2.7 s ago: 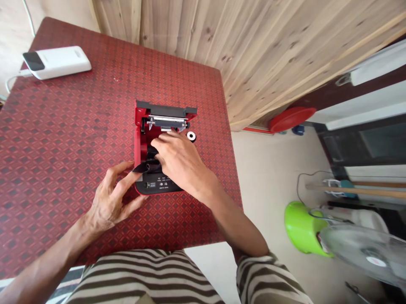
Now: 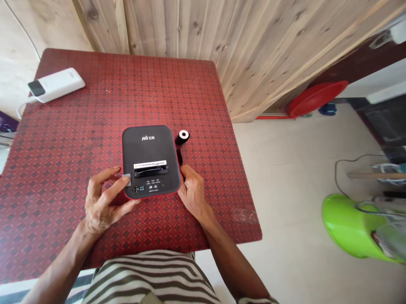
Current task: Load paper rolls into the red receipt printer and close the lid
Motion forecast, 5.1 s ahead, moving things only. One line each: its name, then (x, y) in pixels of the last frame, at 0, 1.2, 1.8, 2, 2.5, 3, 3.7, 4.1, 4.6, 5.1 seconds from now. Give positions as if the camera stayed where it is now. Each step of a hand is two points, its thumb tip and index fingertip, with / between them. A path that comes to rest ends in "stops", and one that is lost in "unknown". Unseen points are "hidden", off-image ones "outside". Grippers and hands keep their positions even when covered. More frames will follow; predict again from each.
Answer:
black paper roll with white end: hidden hidden (145, 152) (197, 162) (181, 176) stops
black paper roll with white end: (183, 136) (183, 136) (183, 136) (183, 136) (183, 136) (184, 133) (143, 156) (143, 156) (144, 156) hidden
left hand: (137, 194)/(128, 178) (143, 195)/(130, 172) (143, 193)/(130, 170) (142, 194)/(129, 171) (141, 192)/(130, 170) (141, 193)/(130, 170) (142, 194)/(130, 170) (141, 194)/(129, 171) (125, 151)/(101, 100) (141, 202)/(142, 158)
right hand: (178, 171)/(179, 183) (144, 144)/(140, 148) (151, 152)/(145, 151) (189, 173)/(193, 158) (187, 185)/(182, 170) (181, 142)/(181, 132) (150, 149)/(148, 156) (153, 151)/(143, 152) (152, 174)/(147, 179) (158, 187)/(145, 188)

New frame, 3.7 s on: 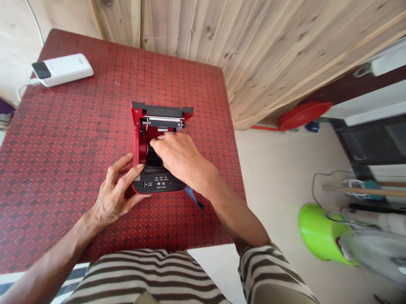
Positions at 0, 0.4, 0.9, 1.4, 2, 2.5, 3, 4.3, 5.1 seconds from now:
black paper roll with white end: (153, 152) (154, 152) (159, 152) hidden hidden hidden hidden (152, 151) (189, 138)
left hand: (148, 190)/(142, 166) (147, 190)/(142, 166) (145, 145)/(126, 91) (153, 198)/(157, 154) (155, 193)/(158, 160) (146, 190)/(139, 171) (146, 189)/(138, 172) (146, 188)/(138, 171) (145, 187)/(137, 169)
right hand: (160, 146)/(156, 153) (164, 149)/(152, 148) (164, 171)/(157, 176) (171, 185)/(160, 184) (195, 148)/(189, 146) (189, 149)/(185, 146) (189, 149)/(185, 145) (153, 145)/(149, 150) (182, 142)/(184, 138)

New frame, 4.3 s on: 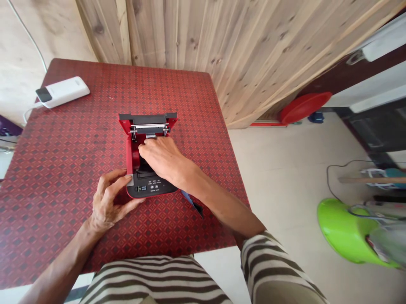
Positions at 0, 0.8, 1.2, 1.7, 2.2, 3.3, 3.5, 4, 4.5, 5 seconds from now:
black paper roll with white end: (182, 179) (182, 179) (182, 179) (194, 170) (146, 158) (148, 162) (150, 163) hidden hidden hidden
black paper roll with white end: (145, 158) (179, 142) stops
left hand: (142, 194)/(130, 177) (142, 193)/(130, 175) (142, 193)/(130, 175) (142, 194)/(131, 175) (141, 196)/(129, 176) (138, 191)/(120, 150) (142, 153)/(126, 106) (149, 196)/(149, 168) (145, 195)/(134, 173) (141, 194)/(135, 182)
right hand: (146, 152)/(143, 158) (174, 147)/(176, 143) (190, 169)/(186, 162) (191, 182)/(185, 167) (151, 155)/(148, 159) (156, 174)/(151, 181) (161, 178)/(153, 183) (164, 182)/(154, 182) (192, 154)/(187, 156) (189, 155)/(185, 157)

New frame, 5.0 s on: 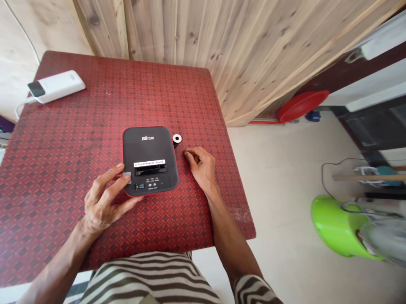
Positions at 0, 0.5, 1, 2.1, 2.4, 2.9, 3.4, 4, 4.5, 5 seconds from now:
red and black receipt printer: (150, 160) (150, 161) (146, 155) (147, 153) (146, 154) (146, 153) (149, 155) stops
black paper roll with white end: hidden hidden (144, 156) (202, 176) (181, 182) stops
black paper roll with white end: (176, 139) (176, 139) (176, 139) (176, 139) (176, 139) (176, 139) (196, 128) (146, 156) (146, 157) (150, 155)
left hand: (139, 192)/(132, 179) (138, 192)/(127, 178) (138, 191)/(127, 175) (144, 189)/(130, 163) (146, 192)/(129, 160) (145, 191)/(128, 159) (142, 190)/(129, 161) (145, 194)/(129, 165) (145, 196)/(129, 164) (135, 149)/(113, 97)
right hand: (187, 152)/(183, 154) (187, 152)/(183, 154) (149, 154)/(145, 155) (194, 184)/(198, 172) (176, 187)/(175, 180) (179, 151)/(179, 135) (190, 140)/(189, 126) (153, 153)/(148, 156) (155, 155)/(147, 158) (155, 174)/(152, 174)

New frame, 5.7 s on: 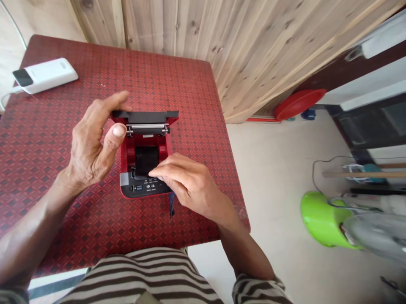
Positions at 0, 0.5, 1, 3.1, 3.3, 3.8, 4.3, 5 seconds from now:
black paper roll with white end: (180, 180) (180, 180) (180, 180) (180, 180) (180, 180) (180, 180) (180, 180) (140, 155)
black paper roll with white end: (147, 156) hidden hidden (140, 154) (149, 151) (178, 138) stops
left hand: (124, 130)/(128, 98) (149, 201)/(150, 164) (144, 197)/(137, 164) (136, 193)/(128, 175) stops
right hand: (162, 175)/(150, 178) (165, 182)/(152, 182) (190, 145)/(185, 146) (143, 150)/(138, 152) (152, 155)/(148, 144) (172, 144)/(175, 137) (181, 185)/(176, 171) (148, 151)/(142, 155)

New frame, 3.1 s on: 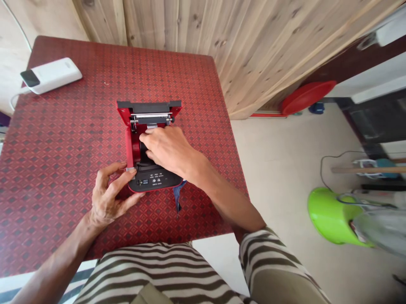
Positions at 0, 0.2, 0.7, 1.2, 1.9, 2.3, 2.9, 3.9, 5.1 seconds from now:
black paper roll with white end: (186, 175) (186, 175) (186, 175) (185, 175) (145, 150) (146, 151) (153, 151) hidden (152, 153)
black paper roll with white end: (145, 149) (155, 145) (182, 133) stops
left hand: (142, 188)/(133, 170) (142, 188)/(134, 170) (143, 187)/(135, 170) (144, 189)/(135, 168) (143, 189)/(135, 170) (143, 189)/(134, 169) (148, 155)/(121, 91) (152, 189)/(150, 159) (141, 189)/(130, 173)
right hand: (148, 146)/(142, 148) (157, 150)/(153, 139) (176, 139)/(179, 133) (185, 180)/(180, 167) (152, 147)/(146, 151) (152, 143)/(148, 149) (157, 166)/(153, 172) (181, 162)/(179, 161) (182, 160)/(179, 164)

